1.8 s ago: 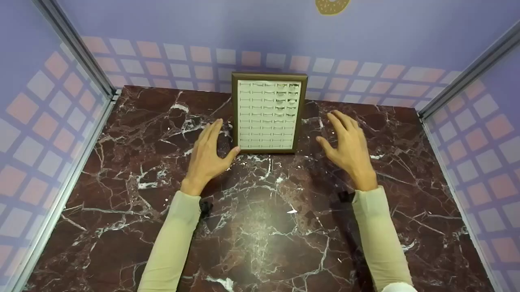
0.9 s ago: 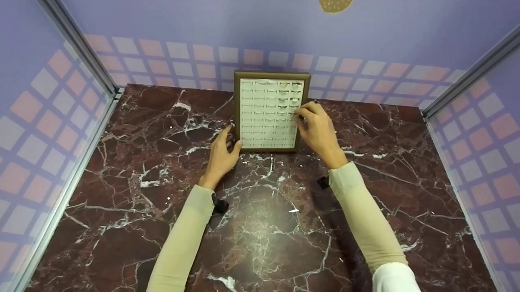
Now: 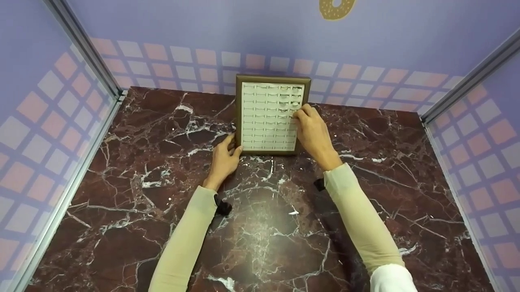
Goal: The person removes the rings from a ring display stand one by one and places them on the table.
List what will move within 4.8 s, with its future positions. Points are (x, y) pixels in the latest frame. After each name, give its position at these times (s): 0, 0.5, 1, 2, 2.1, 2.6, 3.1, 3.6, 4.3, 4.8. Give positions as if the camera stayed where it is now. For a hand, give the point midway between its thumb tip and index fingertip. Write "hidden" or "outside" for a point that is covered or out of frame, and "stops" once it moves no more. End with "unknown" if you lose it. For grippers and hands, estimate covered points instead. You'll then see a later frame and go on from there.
silver ring: (293, 117) (298, 119) (305, 124) (311, 154) stops
right hand: (293, 115) (297, 116) (306, 123) (312, 148) (312, 150) (309, 151) (307, 131) (296, 113) (292, 108) (293, 109)

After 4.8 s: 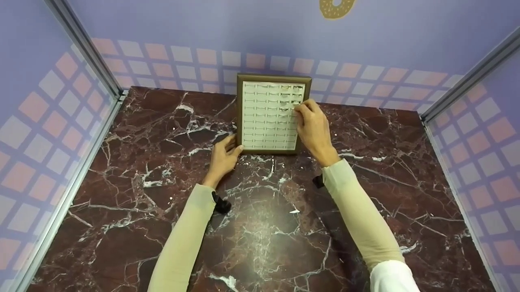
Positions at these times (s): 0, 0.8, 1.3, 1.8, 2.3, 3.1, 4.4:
thin silver ring: (295, 109) (303, 116) (309, 124) (318, 138) (318, 148) stops
right hand: (294, 108) (303, 114) (311, 124) (318, 138) (318, 146) (318, 152) (305, 120)

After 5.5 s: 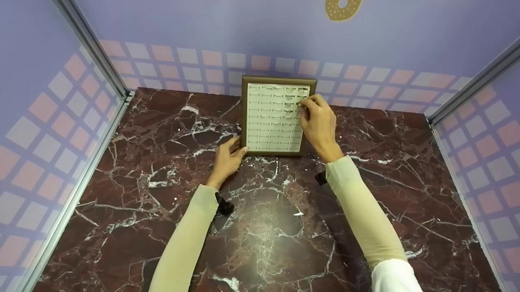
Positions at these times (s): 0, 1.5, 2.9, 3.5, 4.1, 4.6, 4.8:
silver ring with large stone: (300, 104) (304, 104) (319, 129) (327, 138) (331, 147) (331, 153) (331, 154)
right hand: (297, 102) (302, 103) (318, 126) (326, 137) (330, 144) (332, 150) (332, 151)

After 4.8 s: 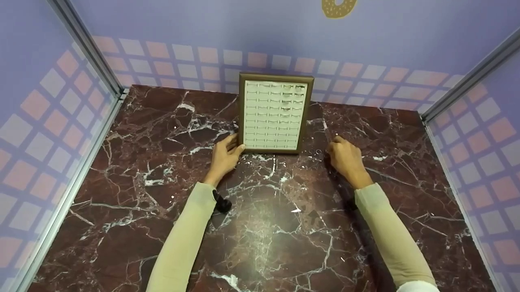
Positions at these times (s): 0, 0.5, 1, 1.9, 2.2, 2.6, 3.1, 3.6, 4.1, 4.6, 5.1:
ornate silver ring: (299, 95) (299, 95) (299, 95) (299, 95) (299, 95) (298, 94) (298, 94) (299, 94) (301, 101) (307, 114) (311, 128)
right hand: (328, 148) (327, 150) (327, 145) (301, 100) (297, 94) (295, 92) (297, 92) (298, 93) (301, 97) (305, 111) (311, 126)

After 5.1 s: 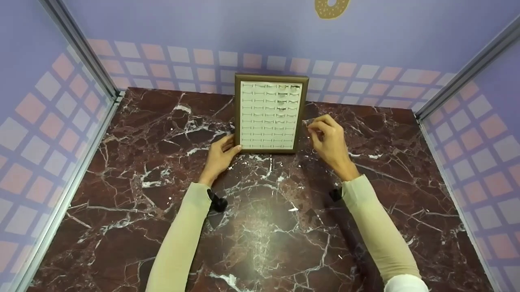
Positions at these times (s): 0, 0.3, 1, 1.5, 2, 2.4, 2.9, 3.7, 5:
ornate silver ring: (307, 127) (308, 138) (310, 153) (308, 159) stops
right hand: (307, 125) (307, 135) (309, 150) (307, 156) (308, 157) (308, 147) (303, 117) (293, 87) (295, 86)

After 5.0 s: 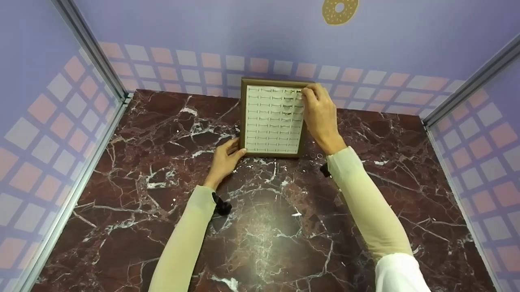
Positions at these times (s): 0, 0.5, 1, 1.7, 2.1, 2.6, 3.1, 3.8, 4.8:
dark metal ring: (302, 92) (307, 99) (311, 115) (316, 135) (319, 146) (321, 157) (322, 161) (322, 162) hidden
right hand: (301, 91) (305, 99) (311, 113) (315, 132) (318, 144) (320, 153) (320, 160) (320, 159) (294, 118)

